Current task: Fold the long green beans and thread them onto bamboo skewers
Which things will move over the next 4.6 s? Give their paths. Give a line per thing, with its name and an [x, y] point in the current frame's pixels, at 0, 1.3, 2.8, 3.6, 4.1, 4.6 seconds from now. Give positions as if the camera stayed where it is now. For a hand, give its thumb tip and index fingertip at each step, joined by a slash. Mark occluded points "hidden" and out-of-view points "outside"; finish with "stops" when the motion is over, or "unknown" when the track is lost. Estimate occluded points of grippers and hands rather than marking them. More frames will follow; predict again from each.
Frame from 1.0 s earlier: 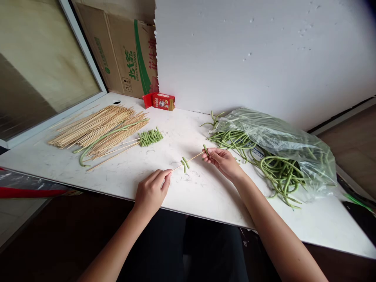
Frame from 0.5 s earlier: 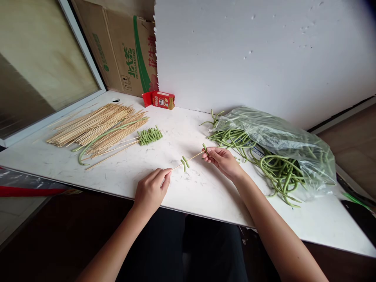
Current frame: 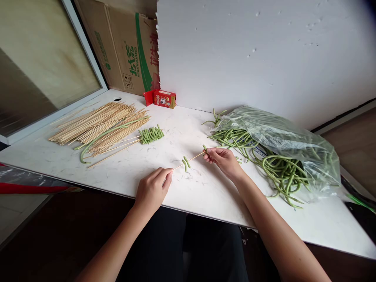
short green bean piece: [205, 149] [205, 149] [205, 150] [174, 164] [165, 158] [165, 158]
right hand: [208, 150]/[204, 153] [207, 151]/[203, 155] [208, 152]/[204, 156] [197, 164]/[194, 161] [208, 154]/[205, 151] [210, 150]/[206, 151]

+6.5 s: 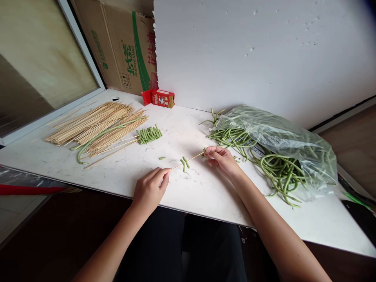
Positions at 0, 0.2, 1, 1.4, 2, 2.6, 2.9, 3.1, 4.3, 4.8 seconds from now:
short green bean piece: [204, 151] [204, 152] [203, 151] [203, 151] [202, 151] [202, 150] [201, 150] [195, 157] [190, 161] [189, 163]
right hand: [206, 151]/[206, 153] [206, 151]/[205, 154] [205, 151]/[204, 154] [205, 151]/[204, 154] [205, 151]/[203, 153] [204, 151]/[202, 153] [204, 151]/[201, 153] [198, 155]/[198, 158] [191, 160]/[192, 165] [190, 160]/[190, 165]

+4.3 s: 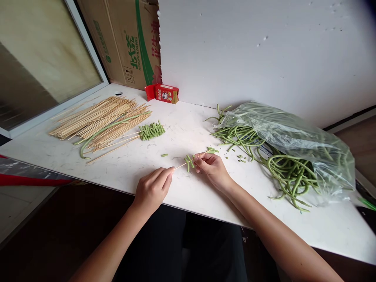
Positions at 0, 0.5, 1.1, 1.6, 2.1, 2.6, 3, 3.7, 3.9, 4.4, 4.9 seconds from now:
bamboo skewer with green bean pieces: [189, 162] [189, 163] [160, 141] [166, 145] [182, 155] [182, 156] stops
short green bean piece: [164, 155] [164, 155] [164, 155] [182, 149] [207, 144] [205, 147] stops
short green bean piece: [193, 160] [191, 161] [163, 139] [169, 143] [185, 153] [185, 155] stops
left hand: [169, 174]/[176, 169] [170, 174]/[176, 169] [147, 158]/[149, 154] [150, 160]/[153, 156] [162, 169]/[168, 164] [162, 169]/[167, 165] stops
right hand: [194, 158]/[195, 163] [193, 159]/[193, 163] [173, 161]/[170, 155] [180, 149]/[180, 150] [209, 144]/[204, 146] [208, 145]/[202, 145] [208, 144]/[202, 145] [208, 145]/[202, 145] stops

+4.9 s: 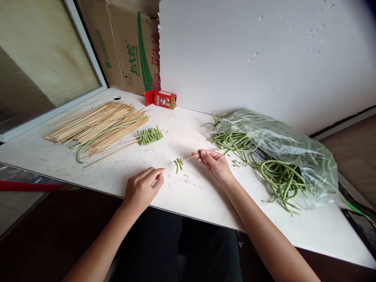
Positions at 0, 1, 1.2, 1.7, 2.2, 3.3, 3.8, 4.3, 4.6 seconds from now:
short green bean piece: [200, 154] [200, 154] [200, 154] [200, 154] [199, 154] [199, 154] [198, 154] [191, 159] [184, 161]
right hand: [202, 152]/[198, 152] [203, 151]/[199, 154] [203, 151]/[199, 153] [203, 151]/[198, 154] [203, 152]/[198, 155] [202, 152]/[196, 155] [202, 152]/[196, 156] [195, 157]/[191, 160] [196, 155]/[191, 157]

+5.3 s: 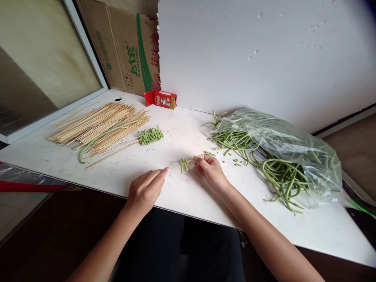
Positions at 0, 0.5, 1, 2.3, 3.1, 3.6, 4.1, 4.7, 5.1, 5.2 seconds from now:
short green bean piece: hidden hidden hidden [206, 157] [204, 158] [204, 148] stops
right hand: [194, 156]/[196, 164] [192, 159]/[194, 164] [189, 162]/[192, 168] [209, 158]/[207, 159] [205, 160]/[202, 159] [206, 151]/[203, 149] [208, 150]/[202, 150] stops

